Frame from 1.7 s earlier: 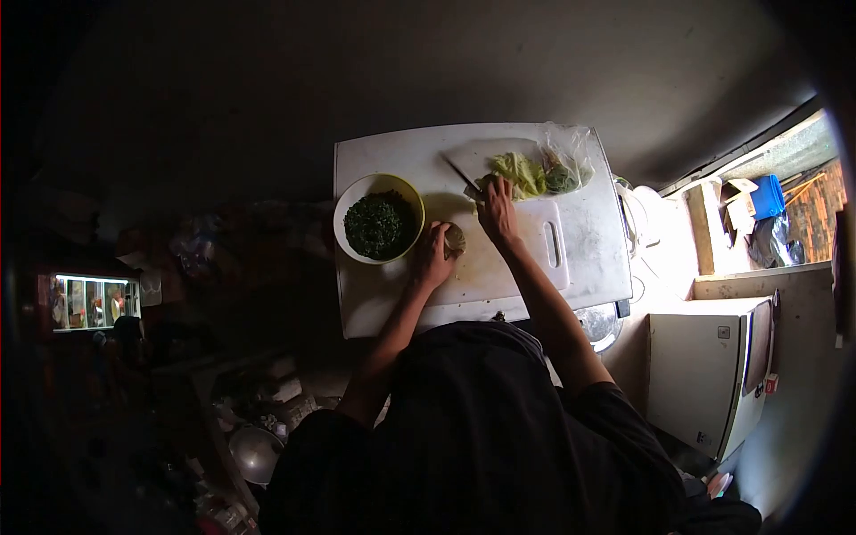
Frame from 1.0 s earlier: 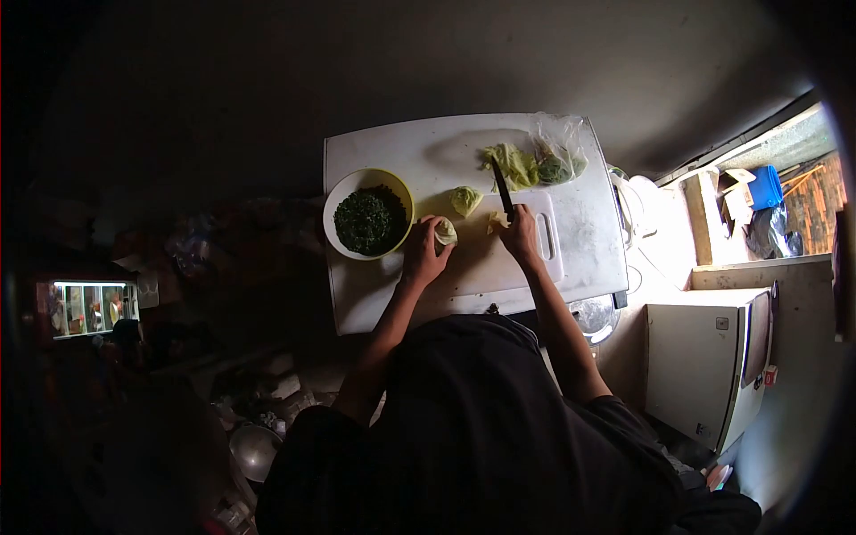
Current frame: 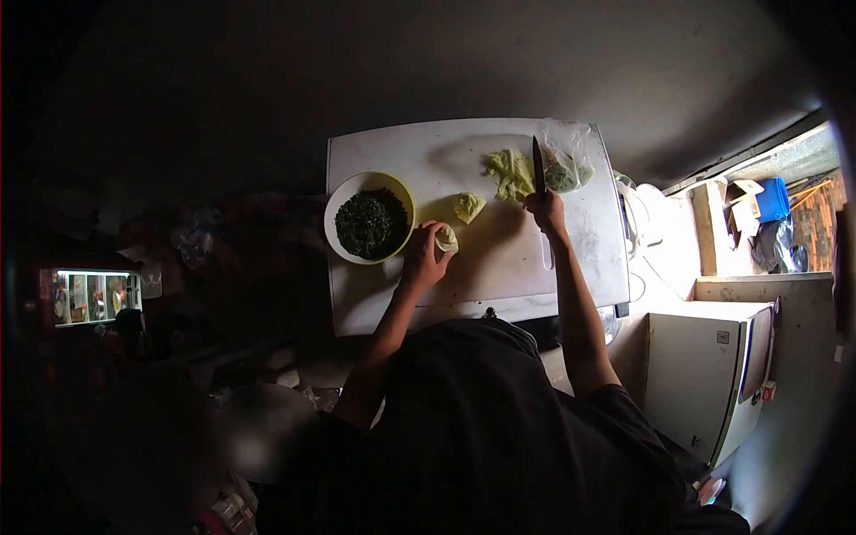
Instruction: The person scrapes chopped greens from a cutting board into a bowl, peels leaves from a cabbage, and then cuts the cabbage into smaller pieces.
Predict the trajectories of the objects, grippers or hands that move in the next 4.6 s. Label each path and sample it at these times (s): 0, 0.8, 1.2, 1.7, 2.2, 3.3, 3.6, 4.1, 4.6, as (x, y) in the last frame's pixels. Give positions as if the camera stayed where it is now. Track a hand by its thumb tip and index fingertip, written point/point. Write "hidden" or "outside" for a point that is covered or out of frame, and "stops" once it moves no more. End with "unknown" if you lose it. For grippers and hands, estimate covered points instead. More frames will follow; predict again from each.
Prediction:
black-handled kitchen knife: (539, 169) (478, 236) (467, 261) (468, 265) (467, 264) (458, 258) (460, 264) stops
left hand: (452, 249)/(442, 221) (453, 252)/(444, 228) (451, 253)/(448, 234) stops
right hand: (526, 195)/(532, 197) (489, 255)/(497, 253) (483, 286)/(480, 258) (478, 287)/(486, 287) (473, 286)/(483, 282) (462, 277)/(468, 271) (464, 282)/(473, 283) stops

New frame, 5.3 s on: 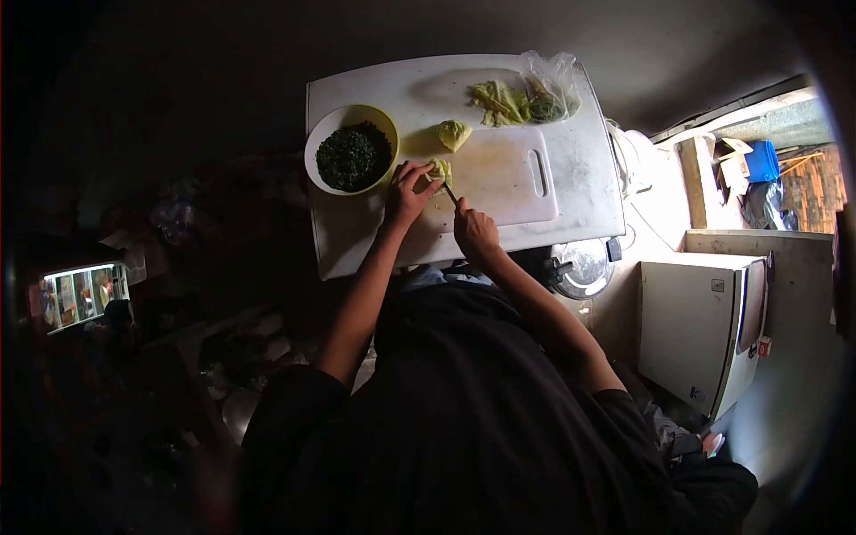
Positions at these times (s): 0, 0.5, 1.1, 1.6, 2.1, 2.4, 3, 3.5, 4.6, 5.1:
black-handled kitchen knife: (451, 194) (449, 194) (451, 195) (440, 176) (447, 191) (456, 193) (445, 184) (448, 190) (463, 201) (509, 171)
pale green cabbage wedge: (435, 175) (434, 176) (434, 176) (435, 179) (427, 175) (428, 173) (428, 173) (428, 176) (416, 185) hidden
left hand: (439, 179)/(433, 163) (439, 179)/(433, 162) (439, 181)/(434, 164) (444, 181)/(440, 165) (435, 176)/(429, 161) (437, 176)/(427, 157) (435, 179)/(427, 159) (437, 180)/(426, 158) (418, 191)/(420, 182) (449, 158)/(434, 133)
right hand: (459, 209)/(465, 211) (459, 210)/(463, 213) (466, 216)/(470, 219) (454, 201)/(455, 189) (452, 213)/(464, 210) (467, 214)/(479, 214) (455, 197)/(461, 198) (456, 203)/(462, 202) (477, 224)/(486, 225) (501, 196)/(512, 195)

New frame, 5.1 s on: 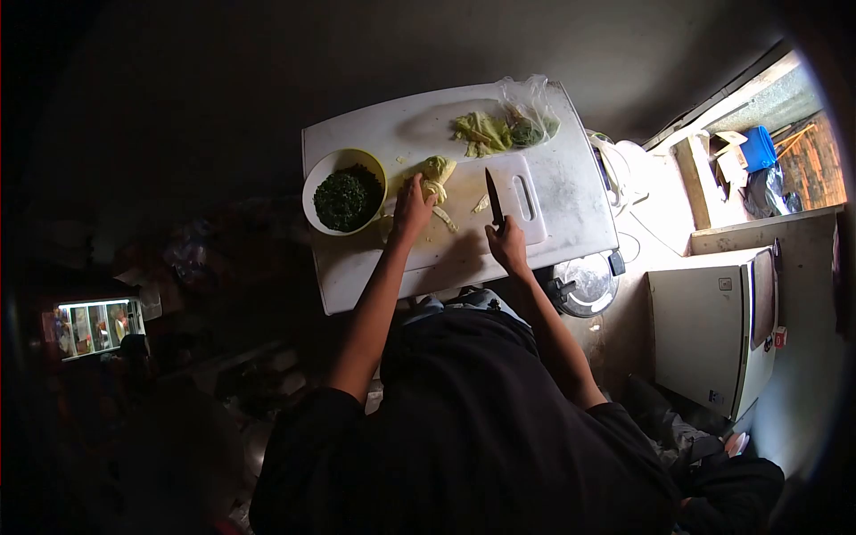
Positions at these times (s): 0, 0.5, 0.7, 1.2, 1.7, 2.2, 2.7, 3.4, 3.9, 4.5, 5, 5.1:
black-handled kitchen knife: (494, 199) (488, 181) (492, 177) (483, 180) (436, 192) (420, 190) (419, 181) (423, 197) (443, 189) (415, 186) (429, 192) (431, 190)
bunch of pale cabbage slices: (432, 191) (432, 192) (436, 197) (444, 216) (440, 223) stops
left hand: (435, 192)/(419, 170) (436, 192)/(425, 183) (438, 194)/(430, 185) (441, 214)/(436, 207) (434, 228)/(434, 209) (445, 235)/(437, 214) (449, 234)/(433, 212) (427, 240)/(433, 218) (435, 233)/(439, 217) (448, 236)/(435, 225) (436, 231)/(432, 215) (437, 233)/(433, 214)
right hand: (487, 224)/(499, 222) (487, 199)/(494, 197) (488, 198)/(495, 197) (477, 209)/(486, 199) (454, 218)/(454, 204) (451, 207)/(452, 200) (450, 196)/(455, 193) (447, 217)/(451, 206) (462, 212)/(466, 204) (440, 200)/(444, 192) (454, 208)/(457, 201) (454, 208)/(456, 201)

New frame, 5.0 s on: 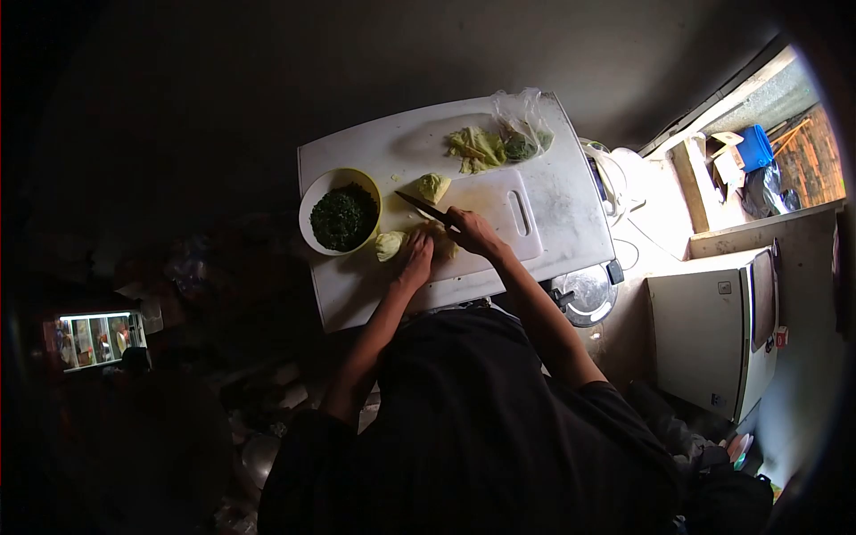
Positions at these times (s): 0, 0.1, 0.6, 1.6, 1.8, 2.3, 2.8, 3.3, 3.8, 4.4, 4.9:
black-handled kitchen knife: (425, 207) (427, 205) (459, 200) (478, 201) (482, 201) (482, 201) (482, 201) (482, 201) (482, 201) (482, 201) (476, 207)
left hand: (432, 249)/(428, 232) (433, 250)/(429, 231) (435, 255)/(437, 232) (434, 231)/(430, 213) (422, 227)/(425, 217) (424, 220)/(424, 215) (441, 233)/(437, 217) (430, 246)/(442, 227) (432, 242)/(446, 221) (439, 247)/(452, 228) (457, 244)/(455, 217)
right hand: (449, 226)/(452, 218) (449, 226)/(451, 219) (460, 211)/(470, 207) (428, 168)/(429, 165) (404, 166)/(405, 167) (398, 160)/(402, 167) (455, 183)/(457, 180) (461, 225)/(457, 224) (456, 226)/(457, 224) (496, 216)/(504, 207) (493, 227)/(500, 216)

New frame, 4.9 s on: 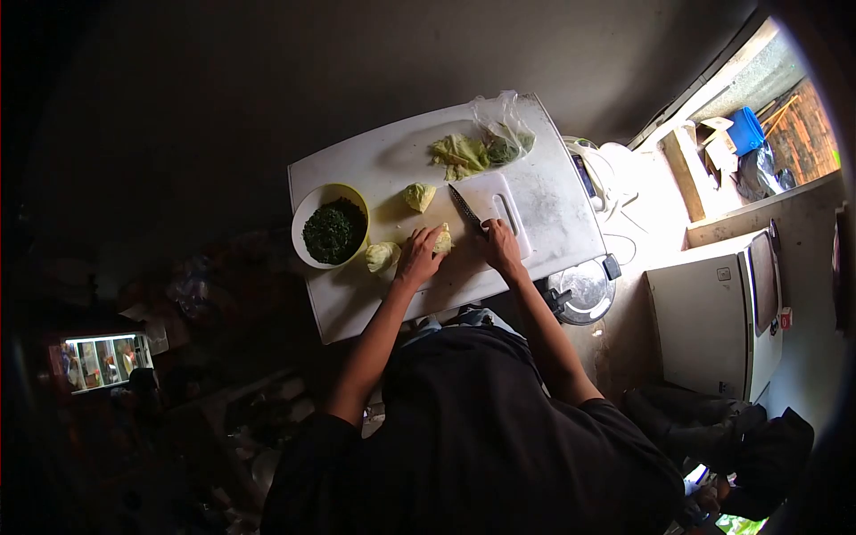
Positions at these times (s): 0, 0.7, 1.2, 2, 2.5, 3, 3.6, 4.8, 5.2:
black-handled kitchen knife: (467, 213) (463, 231) (469, 247) (473, 249) (469, 251) stops
right hand: (480, 232)/(486, 220) (481, 248)/(490, 249) (485, 266)/(489, 255) (481, 275)/(485, 256) (481, 273)/(491, 269) (483, 270)/(490, 262) (484, 272)/(492, 265) (482, 272)/(479, 255) (482, 270)/(488, 266)

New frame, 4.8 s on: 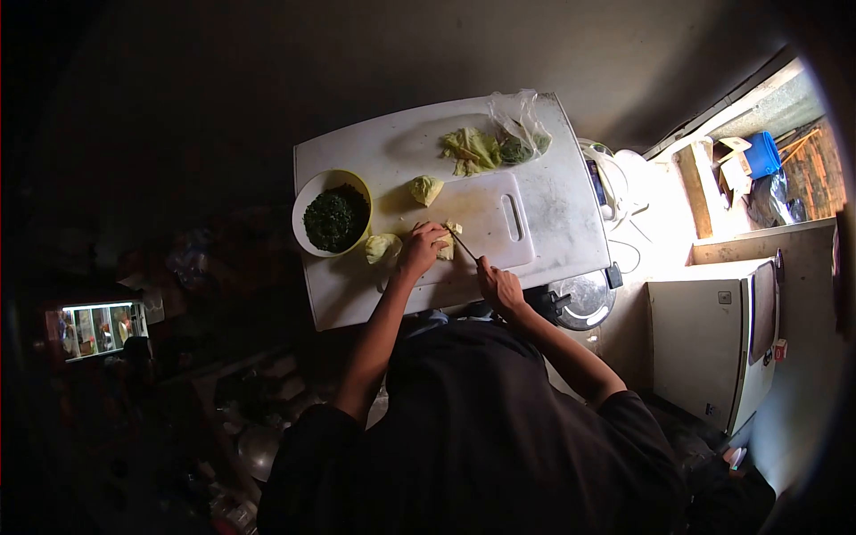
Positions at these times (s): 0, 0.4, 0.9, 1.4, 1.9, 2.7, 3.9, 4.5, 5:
left hand: (445, 239)/(444, 229) (444, 242)/(446, 232) (444, 241)/(447, 227) (444, 241)/(446, 227) (444, 239)/(452, 219) (458, 229)/(455, 226) stops
right hand: (483, 272)/(481, 254) (483, 273)/(490, 268) (481, 276)/(485, 261) (483, 274)/(487, 266) (483, 269)/(489, 261) (475, 264)/(483, 263) (484, 275)/(491, 275) stops

